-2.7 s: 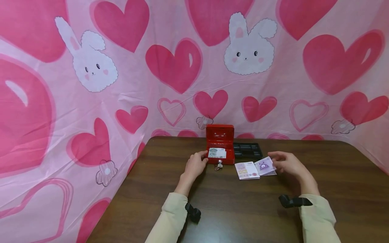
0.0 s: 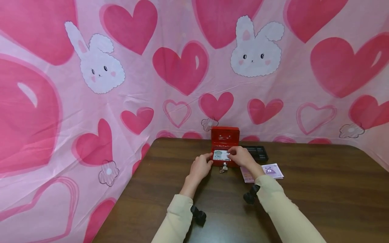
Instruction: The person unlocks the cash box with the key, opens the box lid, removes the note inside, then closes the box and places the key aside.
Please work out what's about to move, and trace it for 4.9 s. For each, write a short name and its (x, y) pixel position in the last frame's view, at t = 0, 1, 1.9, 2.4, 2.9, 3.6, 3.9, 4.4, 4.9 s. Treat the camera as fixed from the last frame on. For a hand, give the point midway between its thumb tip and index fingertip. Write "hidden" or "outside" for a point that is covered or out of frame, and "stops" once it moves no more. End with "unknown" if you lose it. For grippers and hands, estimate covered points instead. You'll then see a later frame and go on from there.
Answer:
green 50 banknote: (222, 155) (220, 155) (227, 149) (233, 154) (235, 157) (247, 167) (254, 176) (258, 189) (257, 192)
right hand: (228, 155) (224, 153) (235, 147) (242, 150) (245, 153) (256, 162) (263, 171) (266, 184) (265, 178)

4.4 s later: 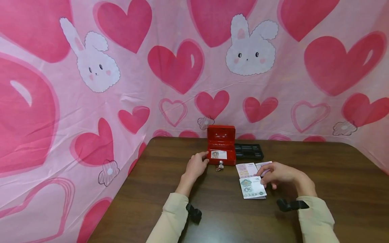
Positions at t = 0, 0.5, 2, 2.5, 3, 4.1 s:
right hand: (261, 181) (260, 176) (227, 152) (224, 152) (221, 153) (228, 144)

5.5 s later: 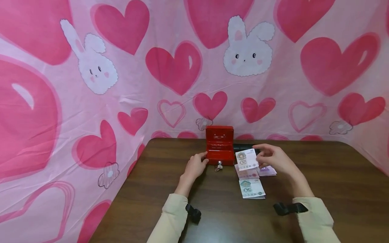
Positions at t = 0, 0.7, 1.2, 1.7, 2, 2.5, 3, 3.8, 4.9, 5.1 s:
brown 20 banknote: (247, 159) (268, 176) (274, 183) stops
right hand: (256, 154) (276, 170) (280, 178) (280, 170) (275, 162) (266, 154) (263, 153) (259, 155) (262, 150) (261, 150)

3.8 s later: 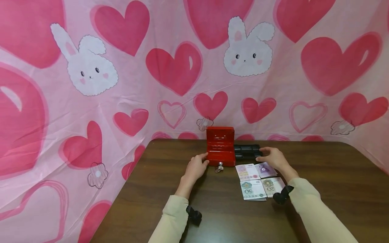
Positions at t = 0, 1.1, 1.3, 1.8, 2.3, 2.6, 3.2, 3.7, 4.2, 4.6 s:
black coin tray: (247, 152) (248, 148) (247, 149) (231, 149) (221, 151) stops
left hand: (209, 157) (209, 157) (209, 157) (209, 157) (208, 158) (208, 159) (204, 151) (207, 135) (207, 135) (207, 143)
right hand: (260, 155) (263, 150) (261, 151) (245, 151) (233, 153) (232, 155) (232, 152) (234, 138) (234, 139) (235, 147)

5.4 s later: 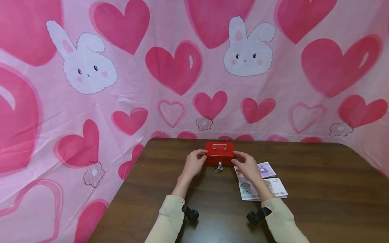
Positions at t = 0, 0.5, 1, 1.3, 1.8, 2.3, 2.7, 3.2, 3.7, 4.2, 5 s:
right hand: (234, 157) (234, 157) (233, 157) (226, 164) (223, 170) (221, 170) (221, 171) (221, 171) (220, 171) (220, 170) (234, 156)

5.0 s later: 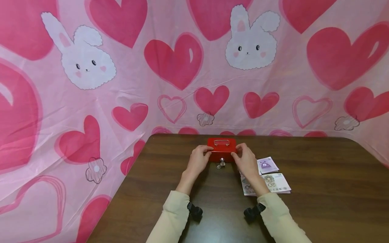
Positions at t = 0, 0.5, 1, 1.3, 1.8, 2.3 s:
right hand: (236, 152) (229, 161) (223, 165) (223, 164) (222, 164) (220, 168)

